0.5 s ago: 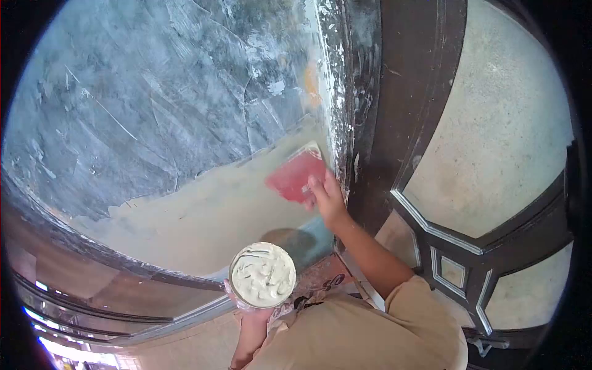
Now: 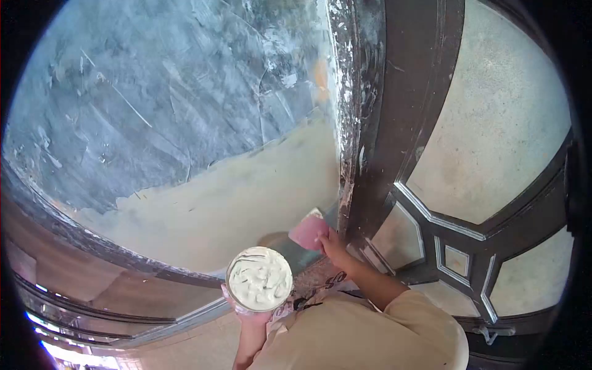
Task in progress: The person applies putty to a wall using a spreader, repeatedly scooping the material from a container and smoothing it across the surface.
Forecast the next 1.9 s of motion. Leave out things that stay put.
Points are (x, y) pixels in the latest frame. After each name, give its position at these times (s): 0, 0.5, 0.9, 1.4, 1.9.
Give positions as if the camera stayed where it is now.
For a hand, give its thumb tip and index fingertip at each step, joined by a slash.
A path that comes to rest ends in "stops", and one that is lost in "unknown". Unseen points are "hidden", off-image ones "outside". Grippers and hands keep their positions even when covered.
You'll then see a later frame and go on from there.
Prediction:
red plastic putty spreader: (309, 230) (301, 199) (312, 167) (324, 230) (324, 226)
round container of white putty: (259, 279) (255, 286) (262, 282) (269, 279) (275, 275)
right hand: (317, 228)/(315, 225) (311, 199)/(312, 199) (327, 166)/(324, 165) (332, 228)/(333, 230) (331, 220)/(331, 223)

